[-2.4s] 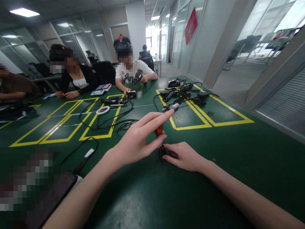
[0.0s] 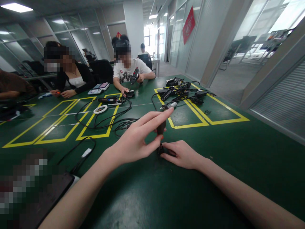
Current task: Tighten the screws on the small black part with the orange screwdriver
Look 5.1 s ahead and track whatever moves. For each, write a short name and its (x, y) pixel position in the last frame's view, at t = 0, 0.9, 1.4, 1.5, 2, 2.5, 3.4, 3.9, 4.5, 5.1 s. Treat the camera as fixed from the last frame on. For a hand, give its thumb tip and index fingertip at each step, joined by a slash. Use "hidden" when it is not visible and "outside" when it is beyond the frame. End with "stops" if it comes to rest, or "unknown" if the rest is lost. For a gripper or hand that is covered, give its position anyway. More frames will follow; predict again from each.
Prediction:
left hand: (160, 136)/(179, 112) (160, 139)/(175, 113) (160, 140)/(173, 112) (161, 143)/(173, 111) (158, 140)/(173, 114) (161, 141)/(175, 110) (161, 140)/(178, 115) (161, 139)/(176, 112) stops

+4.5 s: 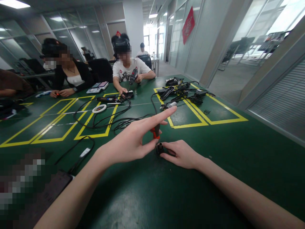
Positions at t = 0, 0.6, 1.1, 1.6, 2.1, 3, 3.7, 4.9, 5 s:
orange and black screwdriver: (156, 134) (157, 134) (157, 136) (158, 137) (158, 136) (159, 132) (161, 135) (165, 139) (164, 136)
left hand: (157, 140)/(175, 109) (159, 140)/(175, 109) (160, 140)/(180, 111) (161, 142)/(181, 110) (162, 140)/(179, 110) (162, 138)/(175, 107) (172, 147)/(178, 111) (160, 150)/(177, 122) (162, 148)/(179, 120)
right hand: (160, 155)/(161, 153) (160, 155)/(161, 153) (161, 154)/(164, 155) (161, 154)/(163, 154) (161, 154)/(163, 154) (163, 148)/(159, 134) (160, 143)/(162, 146) (157, 144)/(163, 153) (157, 143)/(161, 151)

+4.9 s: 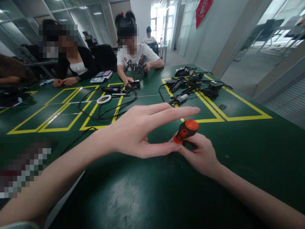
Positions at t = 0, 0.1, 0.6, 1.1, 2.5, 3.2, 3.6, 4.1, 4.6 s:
orange and black screwdriver: (182, 135) (181, 132) (180, 127) (181, 123) (188, 126) (186, 128) (191, 128) (187, 124) (187, 126)
small black part: (170, 146) (170, 146) (170, 146) (164, 146) (165, 146) stops
left hand: (178, 148)/(203, 117) (182, 147)/(206, 115) (172, 104)/(180, 104) (161, 151)/(171, 146) (172, 152)/(166, 145) (172, 152)/(167, 145) (173, 152)/(167, 145) (173, 152)/(169, 143) (172, 151)/(169, 143)
right hand: (170, 140)/(174, 149) (170, 139)/(173, 147) (171, 140)/(171, 137) (171, 138)/(173, 135) (176, 139)/(178, 137) (177, 139)/(176, 139) (179, 137)/(180, 137) (181, 135)/(177, 133) (180, 136)/(176, 138)

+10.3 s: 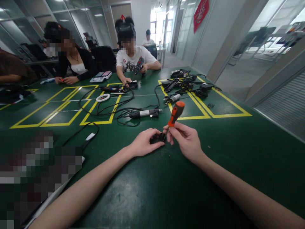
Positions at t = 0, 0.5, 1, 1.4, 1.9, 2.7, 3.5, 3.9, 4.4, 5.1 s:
orange and black screwdriver: (173, 120) (174, 119) (175, 119) (174, 119) (180, 120) (177, 119) (172, 120) (175, 122) (176, 123) (180, 122)
right hand: (167, 129)/(165, 132) (167, 128)/(166, 131) (168, 128)/(166, 129) (167, 128)/(166, 129) (167, 127)/(174, 126) (166, 129)/(174, 127) (165, 129)/(164, 129) (165, 131)/(165, 131) (164, 131)/(167, 132) (164, 131)/(169, 124)

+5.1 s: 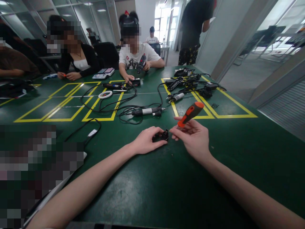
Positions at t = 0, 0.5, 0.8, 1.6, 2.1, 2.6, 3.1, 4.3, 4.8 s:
orange and black screwdriver: (184, 120) (179, 117) (189, 111) (178, 161) (177, 158) (180, 142) (180, 138) (192, 124) (190, 125)
small black part: (160, 136) (160, 137) (161, 137) (152, 143) (153, 143) (161, 129) (162, 137) (161, 134) (162, 135)
left hand: (167, 143)/(164, 136) (167, 144)/(165, 136) (161, 137)/(160, 142) (151, 138)/(149, 141) (152, 136)/(149, 141) (165, 133)/(158, 132) (165, 142)/(164, 135) (169, 143)/(160, 137) (169, 143)/(162, 138)
right hand: (167, 130)/(173, 122) (171, 126)/(166, 130) (178, 120)/(176, 122) (163, 149)/(155, 147) (160, 147)/(159, 148) (174, 130)/(173, 131) (179, 123)/(179, 124) (171, 129)/(171, 134) (170, 131)/(164, 134)

